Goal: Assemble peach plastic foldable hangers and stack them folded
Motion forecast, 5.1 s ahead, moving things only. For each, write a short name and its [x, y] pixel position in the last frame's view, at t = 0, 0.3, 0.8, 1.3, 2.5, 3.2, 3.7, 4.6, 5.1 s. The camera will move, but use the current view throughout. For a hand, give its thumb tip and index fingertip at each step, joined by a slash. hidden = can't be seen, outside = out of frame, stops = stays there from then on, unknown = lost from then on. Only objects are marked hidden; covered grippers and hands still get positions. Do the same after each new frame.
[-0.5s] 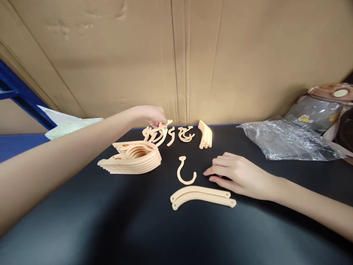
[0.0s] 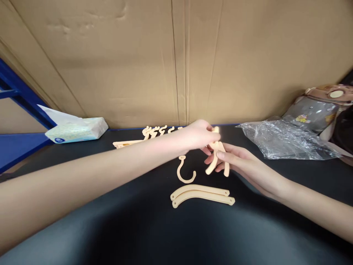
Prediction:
peach notched hanger end piece: [215, 156] [223, 149] [222, 148] [216, 155] [201, 173] [201, 171] [202, 171] [203, 171] [208, 163]
peach notched hanger end piece: [224, 158] [232, 161] [235, 166] hidden hidden hidden hidden hidden hidden
left hand: [219, 140]/[221, 145] [201, 141]/[197, 144] [175, 144]/[174, 136] [199, 180]/[202, 158] [186, 170]/[188, 173] [185, 170]/[190, 168] [186, 172]/[190, 169] [188, 174]/[187, 176] [184, 171]/[186, 162]
right hand: [214, 152]/[207, 155] [218, 150]/[214, 155] [216, 149]/[219, 160] [211, 158]/[219, 168] [201, 177]/[203, 184] [203, 174]/[204, 180] [203, 174]/[207, 181] [204, 172]/[205, 177] [209, 161]/[214, 170]

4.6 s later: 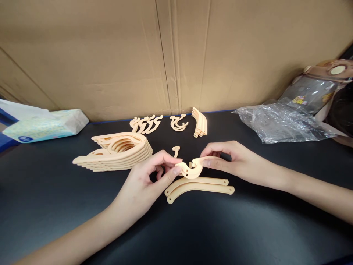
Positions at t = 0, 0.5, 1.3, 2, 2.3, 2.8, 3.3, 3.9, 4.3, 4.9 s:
peach plastic hanger hook: [176, 152] [176, 152] [175, 171] hidden hidden hidden hidden [178, 171] [169, 156] [165, 157]
peach notched hanger end piece: [199, 163] [205, 153] [210, 149] [212, 150] [212, 148] [212, 149] [211, 150] [210, 149] [205, 150] [204, 150]
left hand: [182, 167]/[181, 169] [177, 165]/[179, 154] [181, 172]/[185, 166] [204, 158]/[199, 145] [202, 161]/[196, 143] [204, 165]/[204, 153] [205, 165]/[205, 157] [187, 170]/[189, 165] [167, 177]/[178, 175] [164, 173]/[170, 171]
right hand: [201, 164]/[202, 168] [206, 151]/[211, 160] [210, 147]/[213, 150] [214, 149]/[215, 148] [214, 146]/[216, 146] [214, 149]/[216, 150] [213, 150]/[211, 151] [213, 148]/[210, 146] [213, 154]/[207, 154] [207, 162]/[205, 165]

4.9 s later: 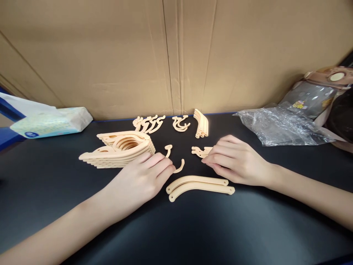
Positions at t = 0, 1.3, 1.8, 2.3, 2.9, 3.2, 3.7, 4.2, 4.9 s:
peach plastic hanger hook: [168, 155] [191, 188] [191, 171] [205, 132] [218, 120] [219, 123] [211, 130] [213, 132] [210, 145]
peach curved hanger arm: [201, 186] [201, 186] [201, 186] [201, 186] [201, 186] [201, 186] [201, 186] [201, 186] [184, 202]
peach curved hanger arm: [197, 179] [197, 179] [197, 179] [197, 179] [200, 177] [202, 174] [202, 163] [196, 163] [196, 163]
left hand: [167, 170]/[172, 169] [195, 221]/[195, 220] [182, 196]/[188, 190] [181, 195]/[171, 194] [180, 197]/[186, 184] [185, 202]/[192, 177] [187, 207]/[194, 165] [182, 191]/[181, 187] [178, 168]/[187, 168]
right hand: [209, 161]/[206, 165] [203, 177]/[196, 174] [205, 169]/[200, 169] [209, 150]/[209, 155] [213, 143]/[216, 141] [218, 136]/[219, 143] [211, 145]/[213, 150] [211, 149]/[211, 142] [205, 163]/[208, 154]

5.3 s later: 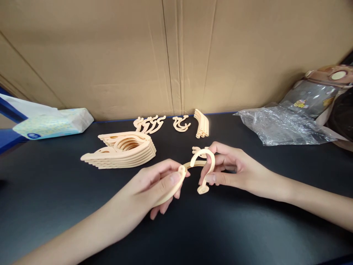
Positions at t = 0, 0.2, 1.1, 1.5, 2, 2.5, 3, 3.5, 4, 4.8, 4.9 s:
peach plastic hanger hook: [211, 155] [212, 150] [209, 150] [208, 150] [207, 153] [209, 153] [210, 151] [209, 153] [208, 152] [193, 147] [194, 146]
peach curved hanger arm: [165, 197] [175, 191] [189, 193] [189, 192] [191, 195] [191, 194] [191, 191] [193, 191] [192, 191] [167, 194] [181, 179]
peach curved hanger arm: [199, 163] [199, 163] [199, 163] [199, 163] [199, 163] [199, 163] [199, 163] [199, 163] [199, 163] [186, 165] [185, 166]
left hand: [182, 173]/[185, 186] [182, 192]/[189, 187] [192, 195]/[195, 190] [190, 195]/[196, 187] [190, 196]/[195, 192] [191, 198]/[194, 194] [191, 196]/[192, 191] [193, 198]/[191, 189] [192, 196]/[191, 188] [186, 184]/[184, 194] [187, 178]/[183, 191]
right hand: [205, 180]/[206, 168] [205, 174]/[206, 163] [206, 172]/[205, 160] [203, 174]/[209, 163] [201, 175]/[204, 157] [203, 175]/[202, 153] [205, 172]/[203, 150] [205, 172]/[201, 150] [203, 171]/[200, 152] [205, 171]/[194, 172] [204, 171]/[193, 169]

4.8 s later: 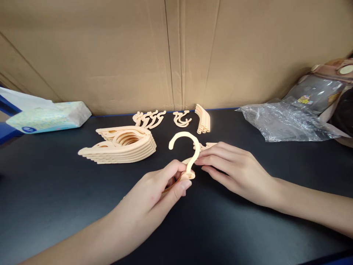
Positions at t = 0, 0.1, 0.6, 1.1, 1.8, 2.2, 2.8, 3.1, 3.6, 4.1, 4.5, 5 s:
peach plastic hanger hook: [196, 141] [196, 141] [182, 140] [185, 138] [191, 148] [191, 150] [189, 152] [191, 155] [192, 155] [197, 155] [200, 157] [199, 159]
peach curved hanger arm: [168, 189] [183, 174] [159, 189] [159, 193] [160, 201] [160, 205] [157, 209] [160, 210] [163, 209] [168, 205] [170, 205] [167, 205]
peach curved hanger arm: [188, 160] [186, 162] [195, 174] [199, 178] [203, 185] [201, 183] [200, 183] [199, 187] [199, 190] [202, 192] [203, 193] [209, 190]
left hand: [189, 180]/[186, 189] [189, 174]/[186, 187] [183, 163]/[183, 173] [185, 161]/[190, 171] [190, 168]/[195, 177] [192, 172]/[196, 185] [193, 180]/[200, 177] [195, 183]/[198, 186] [195, 185]/[197, 189] [196, 183]/[198, 195] [197, 184]/[197, 202] [194, 184]/[200, 191]
right hand: [207, 167]/[196, 167] [206, 167]/[195, 165] [200, 172]/[199, 173] [209, 175]/[201, 182] [201, 187]/[203, 188] [199, 189]/[201, 182] [199, 189]/[205, 185] [197, 193]/[206, 188] [199, 194]/[210, 192] [198, 196]/[214, 194] [199, 195]/[214, 195] [198, 199]/[206, 185]

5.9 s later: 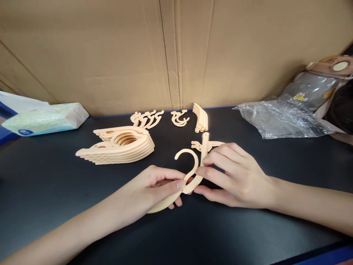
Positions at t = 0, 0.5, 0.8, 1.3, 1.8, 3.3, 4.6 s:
peach plastic hanger hook: [195, 157] [192, 153] [191, 154] [197, 151] [203, 162] [207, 158] hidden
peach curved hanger arm: [163, 204] [166, 204] [178, 197] [197, 194] [208, 182] [216, 176] [198, 175]
peach curved hanger arm: [202, 163] [197, 158] [197, 157] [202, 149] [208, 155] [214, 152] [201, 150]
peach notched hanger end piece: [213, 144] [213, 144] [213, 144] [213, 144] [213, 144] [210, 139] [168, 171]
left hand: [193, 182]/[197, 195] [191, 185]/[194, 197] [192, 200]/[195, 200] [187, 197]/[195, 189] [184, 183]/[192, 180] [185, 192]/[199, 178] [172, 168]/[175, 167]
right hand: [197, 184]/[200, 174] [195, 184]/[195, 174] [196, 193]/[194, 174] [212, 164]/[211, 168] [222, 157]/[218, 158] [221, 136]/[222, 142] [202, 175]/[207, 175]

